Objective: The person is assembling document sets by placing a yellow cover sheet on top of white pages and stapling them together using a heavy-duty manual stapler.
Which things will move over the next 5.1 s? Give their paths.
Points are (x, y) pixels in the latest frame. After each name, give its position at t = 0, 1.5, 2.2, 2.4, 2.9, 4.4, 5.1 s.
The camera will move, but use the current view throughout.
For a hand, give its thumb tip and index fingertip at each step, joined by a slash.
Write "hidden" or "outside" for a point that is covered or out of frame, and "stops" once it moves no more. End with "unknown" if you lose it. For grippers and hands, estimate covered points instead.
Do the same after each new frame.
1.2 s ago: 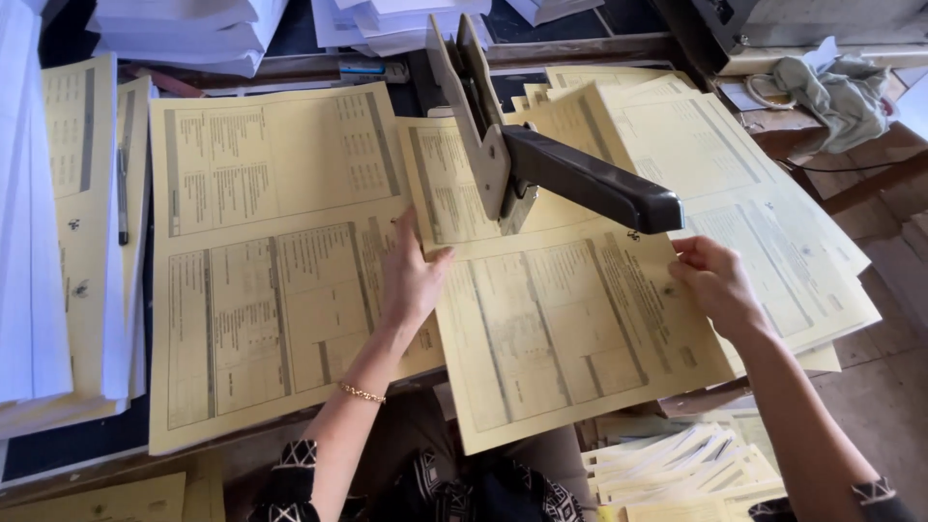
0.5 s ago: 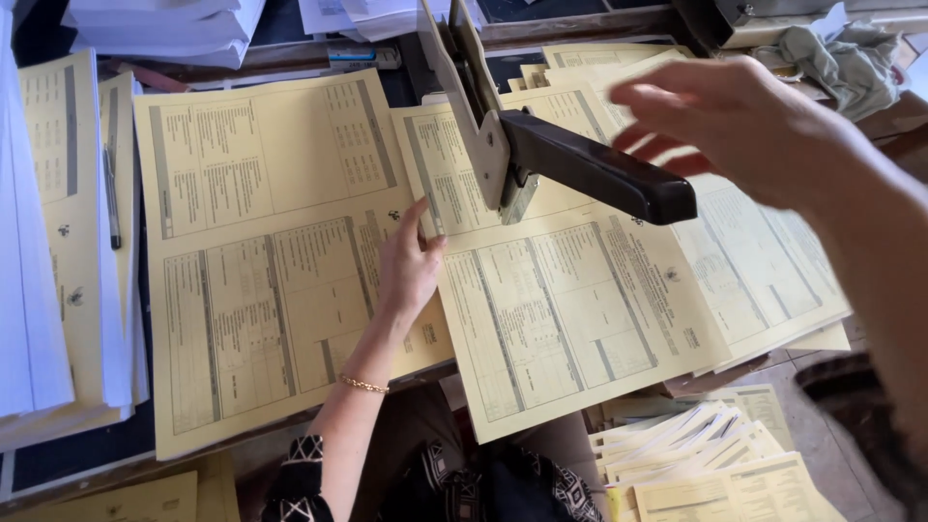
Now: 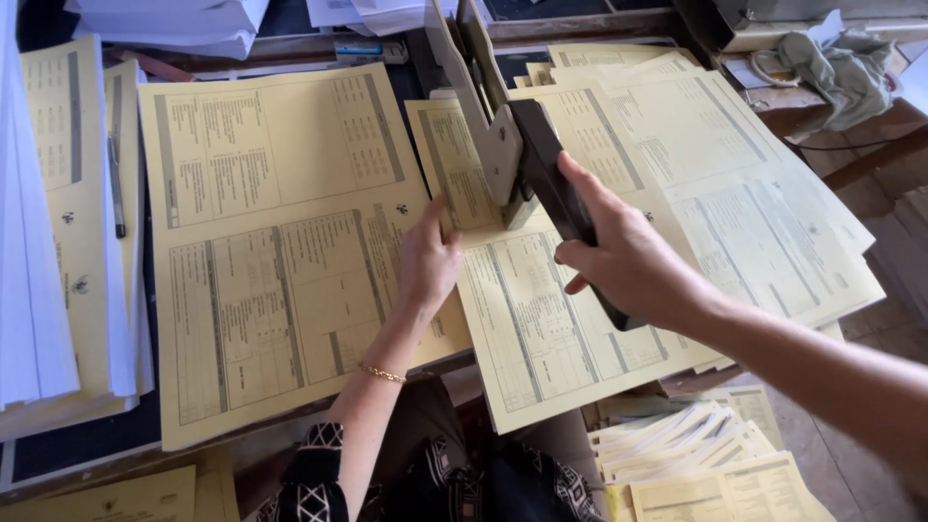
document set with yellow cover: (563, 261) (737, 249) (683, 223) stops
black lever of heavy-duty stapler: (573, 210) (616, 161) stops
left hand: (461, 234)/(452, 193) (433, 216)/(411, 195) (410, 206)/(407, 213) (407, 210)/(402, 205) (401, 208)/(405, 185) (407, 221)/(401, 185) (289, 236)/(257, 183)
right hand: (558, 252)/(556, 151) (883, 313)/(872, 276) (549, 364)/(530, 362) (464, 278)/(455, 259) (420, 239)/(420, 226) (433, 245)/(422, 231) (425, 216)/(418, 201)

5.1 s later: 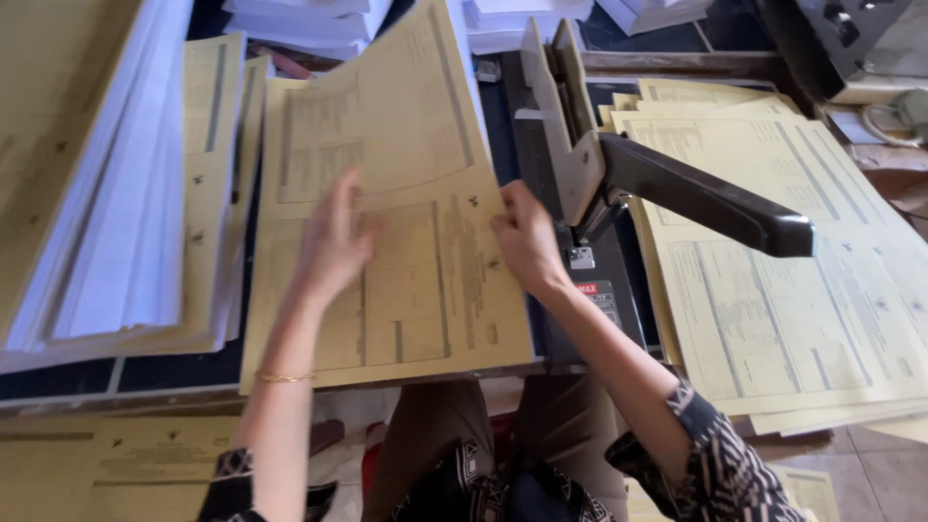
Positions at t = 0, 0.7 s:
document set with yellow cover: (384, 210) (375, 193)
left hand: (377, 221)/(359, 169) (273, 215)/(267, 185)
right hand: (499, 223)/(494, 208) (520, 209)/(518, 195)

